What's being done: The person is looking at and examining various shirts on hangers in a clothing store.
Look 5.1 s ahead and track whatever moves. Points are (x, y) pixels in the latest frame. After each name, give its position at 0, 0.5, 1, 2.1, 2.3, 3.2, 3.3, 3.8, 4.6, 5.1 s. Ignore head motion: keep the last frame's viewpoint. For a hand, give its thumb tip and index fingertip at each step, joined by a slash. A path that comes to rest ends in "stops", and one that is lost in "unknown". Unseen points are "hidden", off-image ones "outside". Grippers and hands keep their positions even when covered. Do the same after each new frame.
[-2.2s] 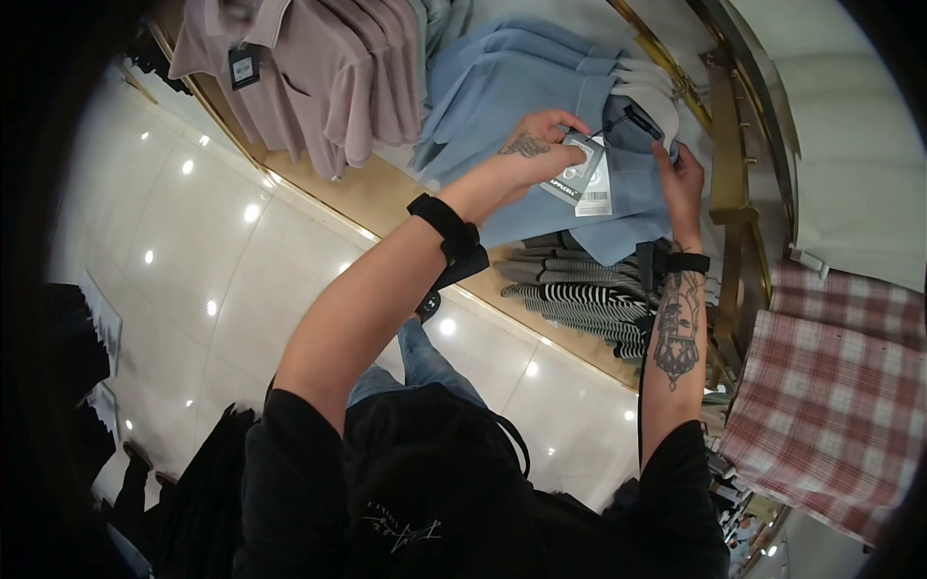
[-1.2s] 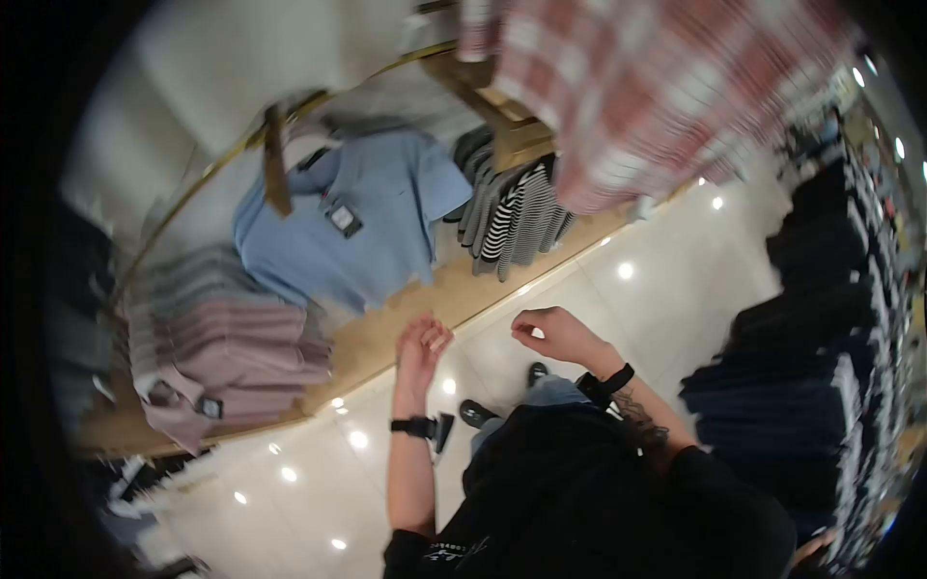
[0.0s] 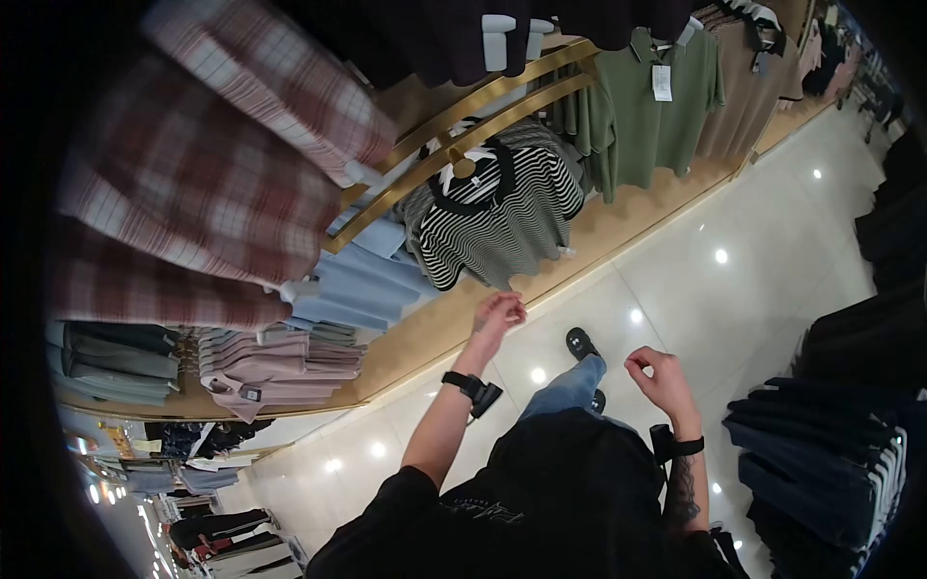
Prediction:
black and white striped polo shirt on hanger: (495, 214) (506, 217) (501, 221) (565, 266) (579, 267) (645, 240) (643, 238) (624, 240) (668, 200) (708, 177)
left hand: (513, 299)/(519, 296) (455, 197)/(444, 187) (452, 190)/(442, 182) (563, 202)/(559, 191) (574, 188)/(570, 178) (671, 177)/(682, 182) (676, 182)/(687, 187) (603, 190)/(587, 172) (653, 121)/(632, 107) (685, 221)/(667, 196)
right hand: (630, 364)/(634, 362) (663, 279)/(667, 279) (669, 240)/(671, 240) (649, 202)/(641, 179) (655, 198)/(656, 188) (723, 182)/(722, 178) (725, 180)/(724, 176) (733, 168)/(734, 169) (765, 99)/(769, 115) (798, 80)/(798, 95)

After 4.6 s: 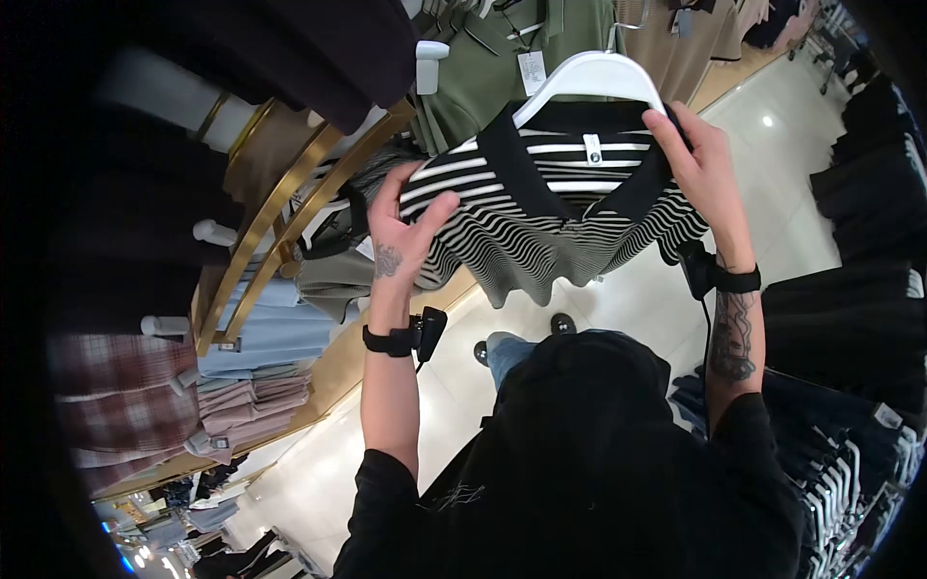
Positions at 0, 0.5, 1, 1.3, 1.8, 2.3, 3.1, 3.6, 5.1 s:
black and white striped polo shirt on hanger: (550, 217) (607, 176) (626, 170) (630, 178) (615, 189) (605, 194) (566, 251) (555, 276) (401, 325)
left hand: (454, 194)/(435, 170) (546, 271)/(529, 235) (489, 308)/(487, 303) (443, 295)/(448, 295) (441, 283)/(452, 280) (433, 297)/(435, 277) (438, 346)/(455, 347) (461, 422)/(459, 404) (108, 399)/(107, 380)
right hand: (647, 115)/(659, 132) (717, 71)/(718, 90) (782, 77)/(770, 83) (791, 94)/(777, 112) (756, 107)/(759, 139) (745, 106)/(748, 140) (684, 134)/(701, 161) (652, 150)/(667, 173) (292, 310)/(316, 293)

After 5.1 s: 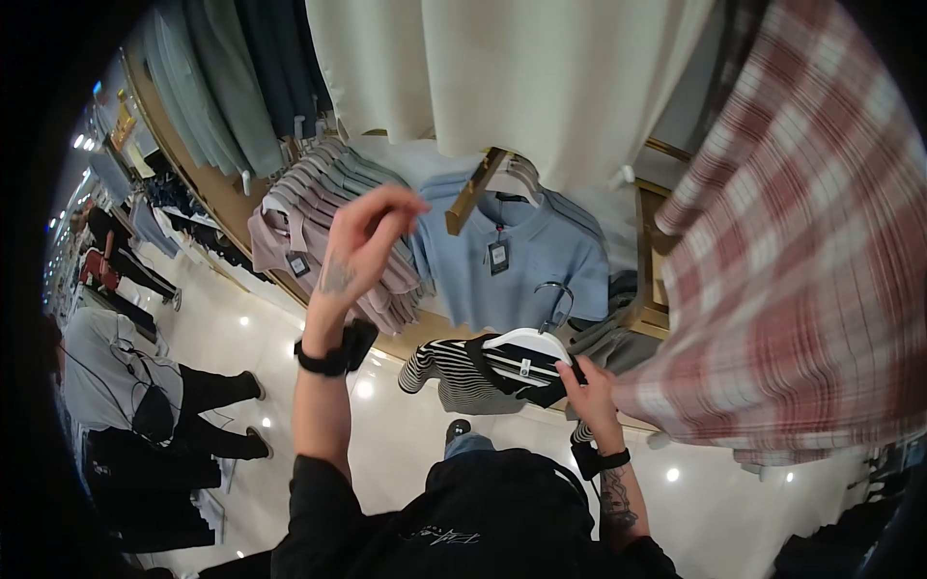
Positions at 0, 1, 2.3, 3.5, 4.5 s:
black and white striped polo shirt on hanger: (490, 376) (500, 301) (488, 294) stops
gray polo shirt with black collar on hanger: (620, 345) (620, 345) (620, 345) (664, 354) (664, 372)
left hand: (399, 212)/(422, 207) (481, 88)/(516, 64) (587, 419)/(599, 424) (659, 318)/(659, 305) (695, 376)/(689, 363)
right hand: (559, 364)/(571, 369) (516, 223)/(539, 241) (625, 477)/(627, 474) (752, 457)/(750, 455) (763, 448)/(760, 447)

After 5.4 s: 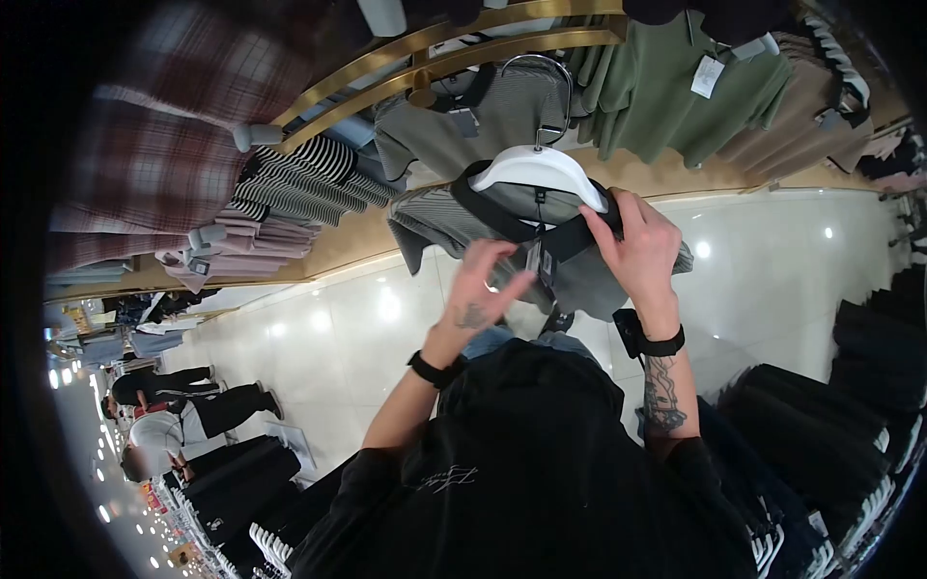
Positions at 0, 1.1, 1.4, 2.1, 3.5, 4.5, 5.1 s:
gray polo shirt with black collar on hanger: (529, 246) (460, 217) (465, 221) (461, 224) (453, 226) (465, 225) (469, 223)
left hand: (528, 276)/(513, 251) (451, 248)/(500, 249) (474, 267)/(516, 268) (437, 259)/(481, 248) (438, 257)/(473, 235) (440, 254)/(478, 236) (458, 272)/(481, 238)
right hand: (587, 210)/(612, 195) (550, 209)/(579, 197) (545, 211)/(574, 197) (534, 219)/(564, 203) unknown

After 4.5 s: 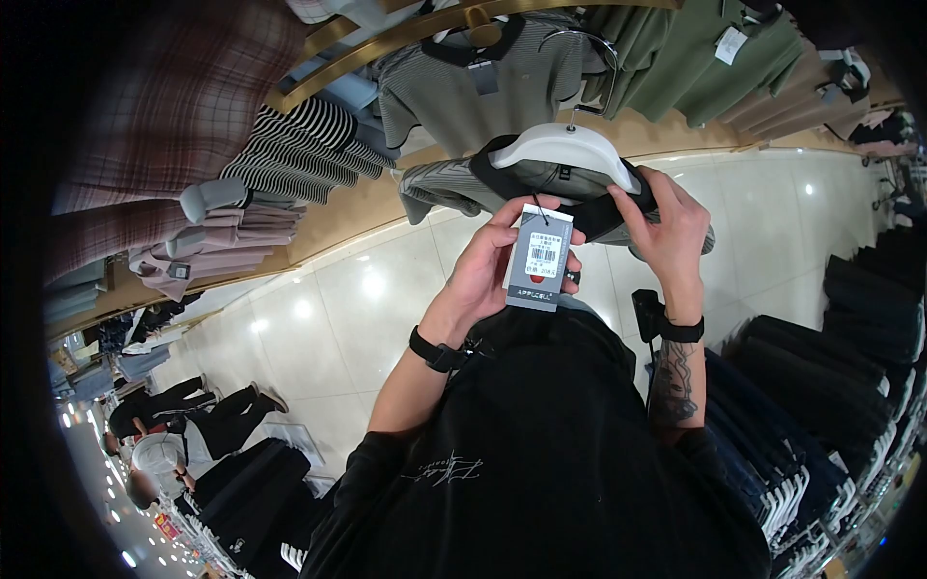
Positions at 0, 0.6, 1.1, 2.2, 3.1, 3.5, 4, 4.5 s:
gray polo shirt with black collar on hanger: (539, 188) (540, 189) (539, 191) (533, 197) (534, 215) (529, 217) (489, 241) (425, 222)
left hand: (517, 223)/(554, 201) (544, 243)/(561, 203) (557, 240)/(559, 210) (561, 226)/(579, 209) (540, 219)/(566, 219) (438, 277)/(486, 279) (339, 349)/(363, 342) (280, 302)/(296, 306)
right hand: (615, 189)/(639, 170) (616, 188)/(639, 169) (618, 187)/(640, 171) (632, 185)/(653, 172) (628, 193)/(646, 180) (553, 248)/(577, 229) (413, 301)/(426, 277) (313, 248)/(321, 222)

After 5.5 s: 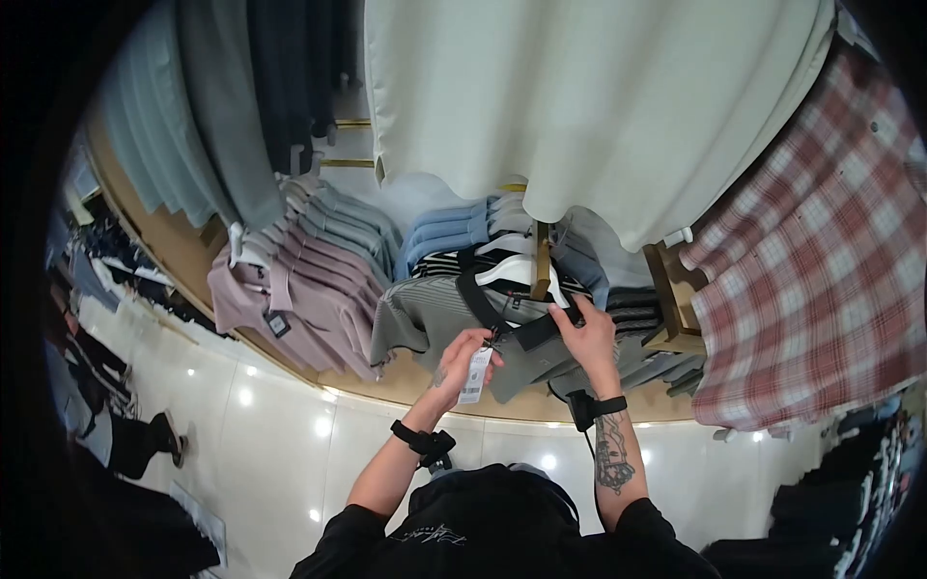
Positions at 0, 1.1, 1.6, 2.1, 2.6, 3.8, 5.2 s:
gray polo shirt with black collar on hanger: (478, 326) (452, 321) stops
gray polo shirt with black collar on hanger: (636, 362) (636, 362) (636, 362) (636, 362) (639, 362) (729, 420) (738, 422)
left hand: (478, 337)/(492, 336) (511, 354)/(514, 355) (645, 401)/(643, 403) (607, 294)/(614, 291) (636, 327)/(633, 314) (723, 435)/(719, 418) (730, 418)/(737, 421)
right hand: (554, 306)/(570, 296) (647, 471)/(643, 469) (688, 493)/(685, 492) (713, 473)/(710, 473) (716, 430)/(711, 431) (764, 404)/(767, 397) (759, 416)/(762, 409)

